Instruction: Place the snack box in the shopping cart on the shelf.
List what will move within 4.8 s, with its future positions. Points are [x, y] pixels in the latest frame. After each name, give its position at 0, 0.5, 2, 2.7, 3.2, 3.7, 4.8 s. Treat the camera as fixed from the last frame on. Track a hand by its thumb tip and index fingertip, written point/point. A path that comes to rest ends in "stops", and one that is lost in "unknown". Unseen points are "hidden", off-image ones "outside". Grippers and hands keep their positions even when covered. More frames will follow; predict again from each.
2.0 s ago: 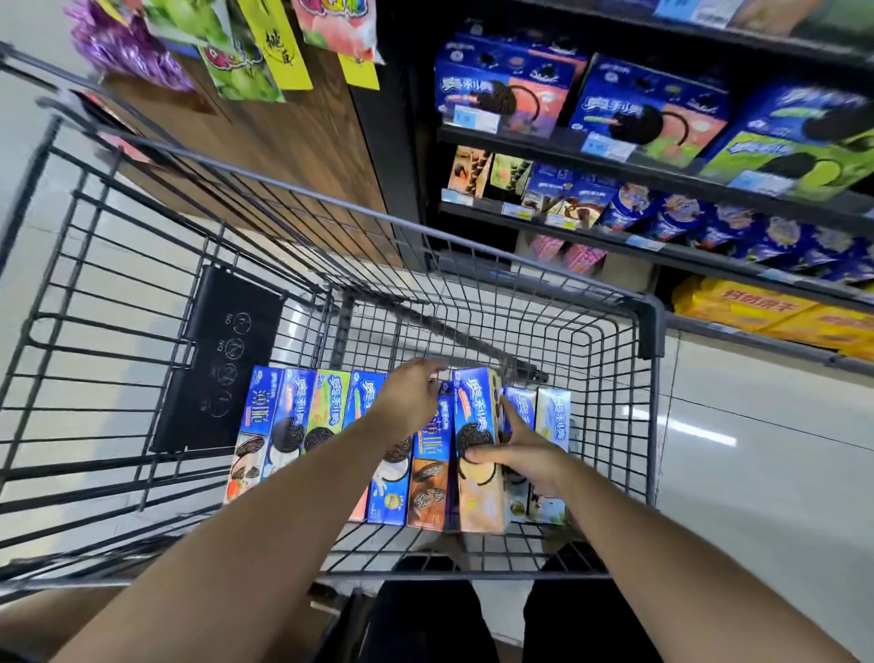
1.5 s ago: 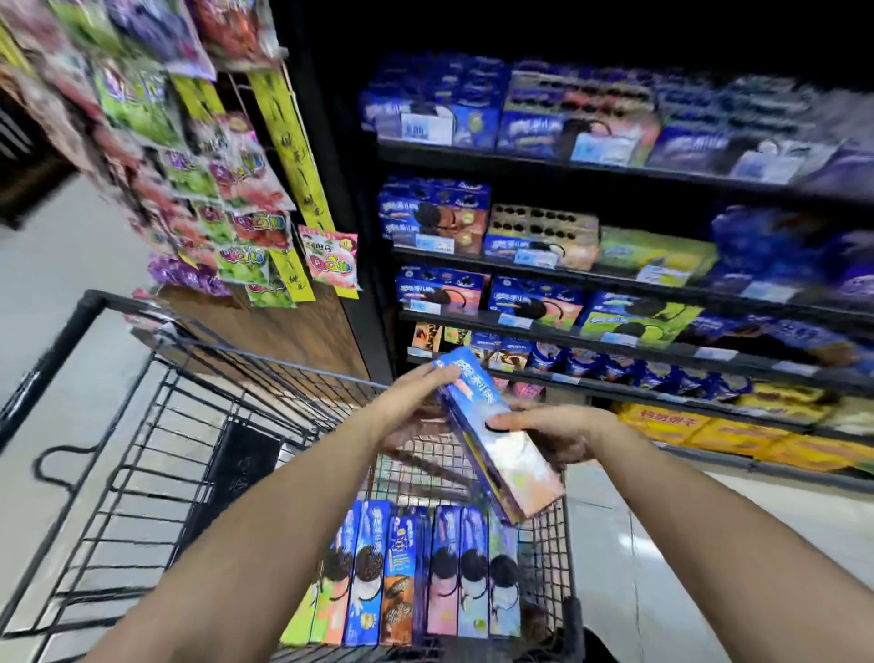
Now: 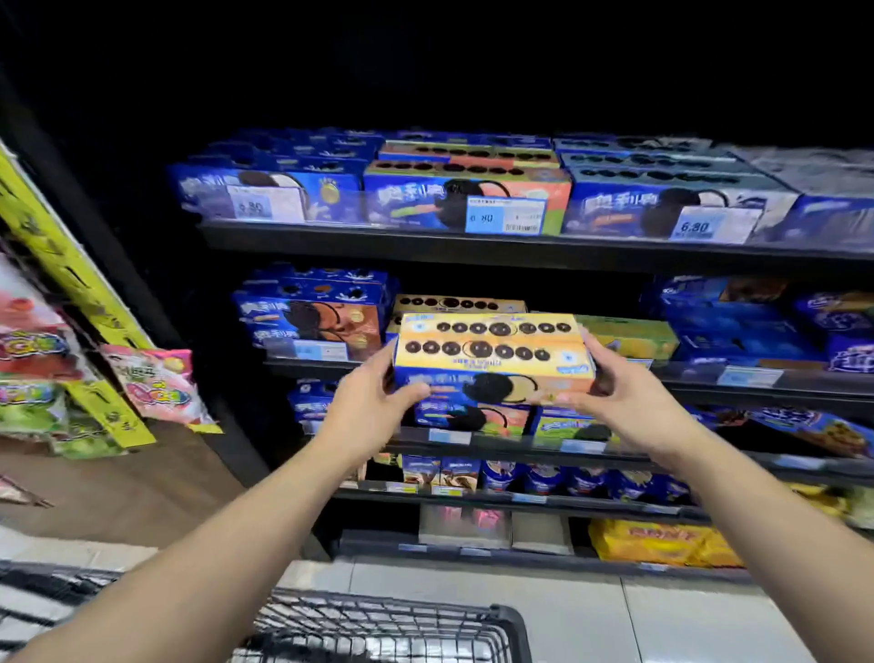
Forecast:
blue and peach Oreo box: [492, 358] [499, 323] [462, 324] stops
left hand: [425, 385]/[420, 341] [443, 330]/[424, 330] [359, 515]/[366, 489] outside outside outside/[502, 636] outside
right hand: [560, 402]/[571, 324] [549, 346]/[558, 287] [471, 484]/[477, 466] outside outside outside/[496, 597] outside

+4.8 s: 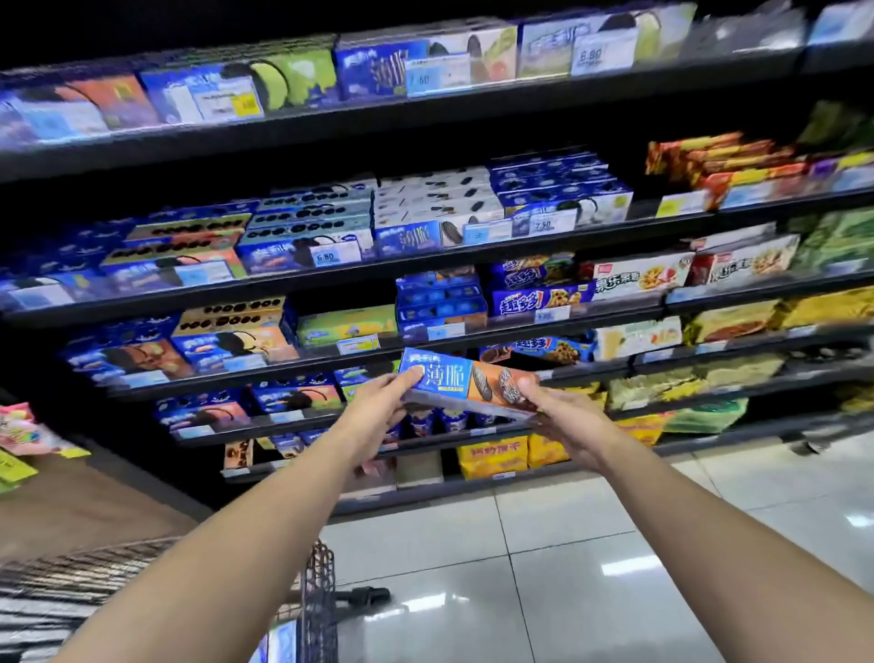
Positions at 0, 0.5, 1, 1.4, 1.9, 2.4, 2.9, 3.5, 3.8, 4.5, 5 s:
blue and brown Oreo Thins box: [468, 383] [473, 355] [443, 311] [440, 300] [446, 305] stops
blue original Oreo box: outside outside outside outside outside outside outside outside outside outside [149, 575]
left hand: [422, 370]/[420, 383] [434, 360]/[436, 362] [410, 330]/[409, 317] [409, 314]/[393, 293] [406, 322]/[390, 328] [393, 426]/[385, 410] [145, 584]/[151, 574] outside outside outside [94, 518]/[115, 512]
right hand: [516, 384]/[512, 399] [513, 358]/[512, 334] [480, 312]/[487, 283] [473, 302]/[484, 265] [487, 316]/[494, 292] [451, 396]/[446, 386] [203, 542]/[203, 536] outside outside outside [117, 571]/[125, 546]

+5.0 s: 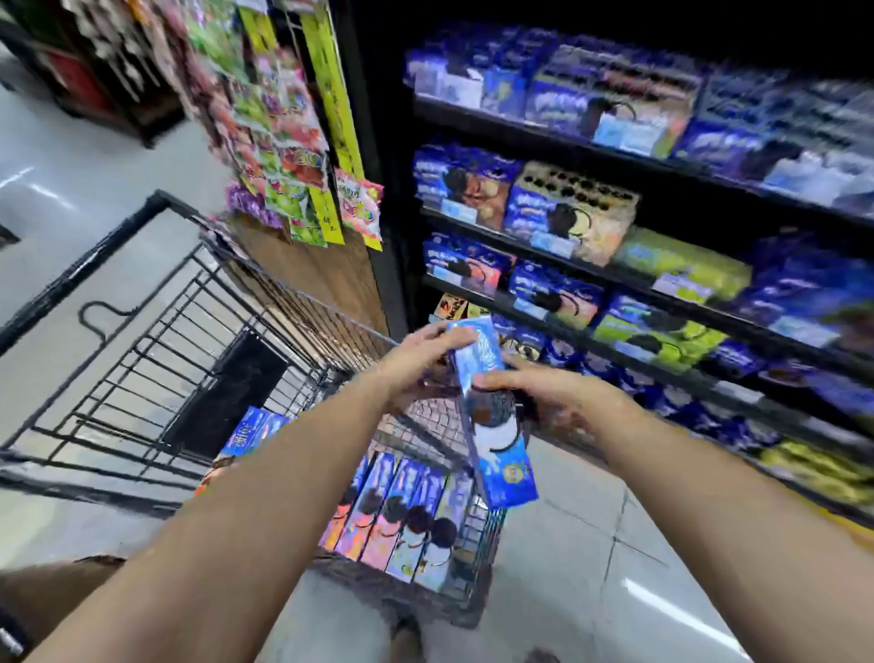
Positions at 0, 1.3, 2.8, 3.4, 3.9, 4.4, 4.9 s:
blue original Oreo box: [492, 410] [633, 153] [484, 42] [467, 37] stops
left hand: [480, 338]/[476, 337] [534, 161]/[525, 152] [426, 47]/outside [433, 107]/[444, 83] [360, 274]/[367, 261] [282, 462]/[294, 442] [267, 478]/[289, 448]
right hand: [469, 390]/[461, 367] [707, 215]/[731, 144] [526, 68]/[575, 10] [533, 76]/[551, 47] [401, 292]/[397, 280] [321, 445]/[340, 422] [302, 438]/[320, 433]

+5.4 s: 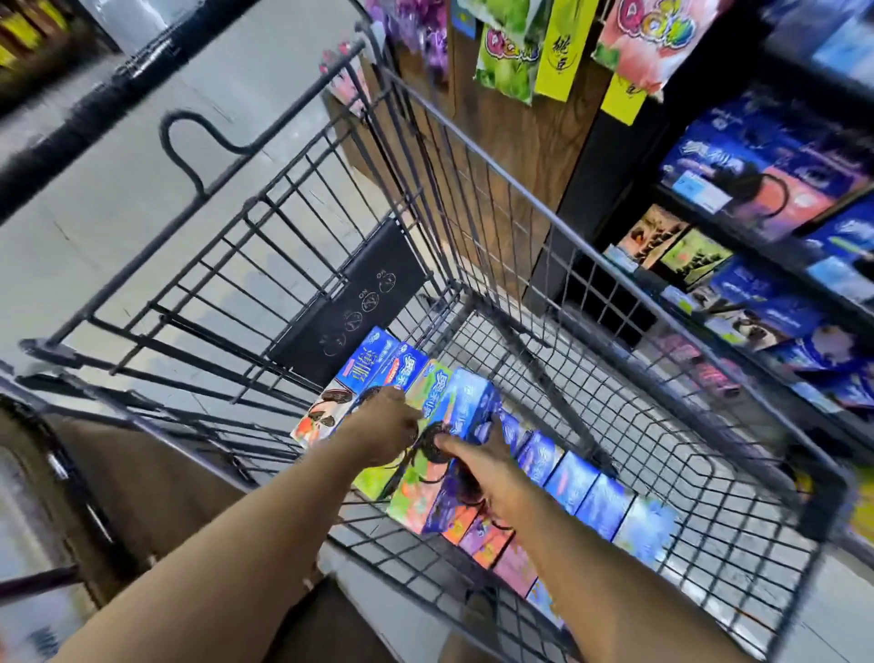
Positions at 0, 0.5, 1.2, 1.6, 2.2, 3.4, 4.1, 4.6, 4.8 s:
blue, pink and green Oreo box: [444, 451] [667, 365] hidden hidden hidden outside stops
left hand: [405, 429]/[421, 412] [654, 228]/[630, 245] unknown
right hand: [430, 440]/[472, 417] [638, 342]/[590, 305] unknown

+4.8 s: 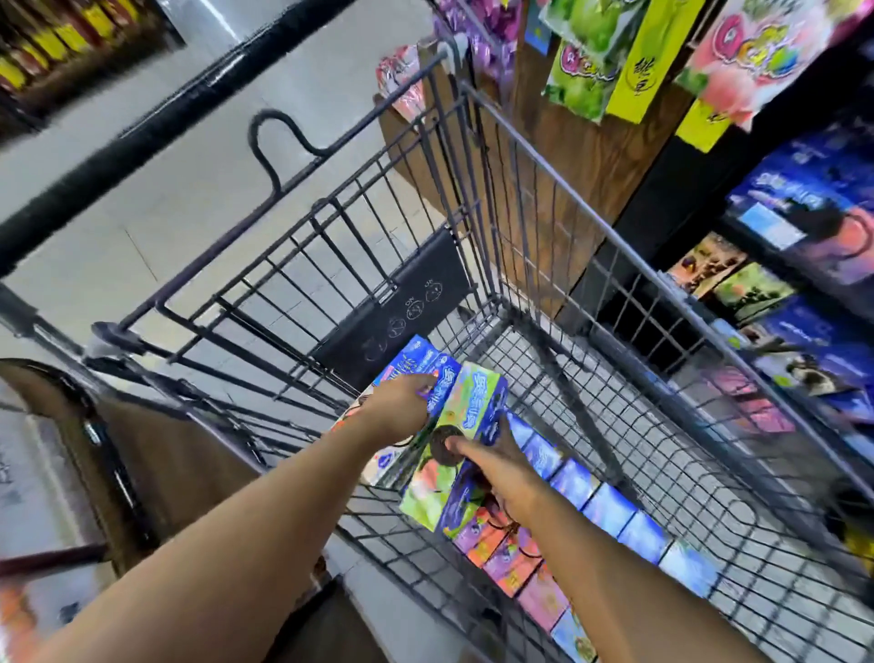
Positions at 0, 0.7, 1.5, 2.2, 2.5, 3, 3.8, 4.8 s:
left hand: [417, 404]/[434, 393] outside unknown
right hand: [444, 448]/[474, 417] outside unknown

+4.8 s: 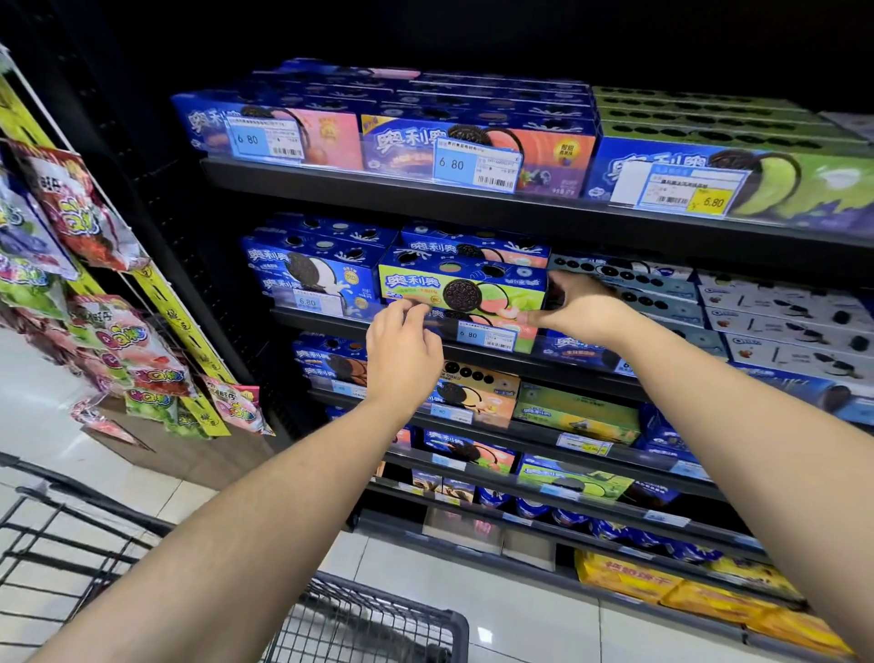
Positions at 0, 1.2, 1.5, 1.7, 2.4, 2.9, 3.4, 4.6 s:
left hand: [424, 329]/[423, 307] [448, 340]/[457, 310] [456, 346]/[464, 314] [451, 355]/[459, 324] [176, 582]/[183, 562] outside outside [180, 627]/[215, 618]
right hand: [515, 318]/[526, 283] [547, 289]/[527, 237] [576, 301]/[550, 241] [584, 322]/[563, 274] [288, 572]/[273, 533] outside outside outside

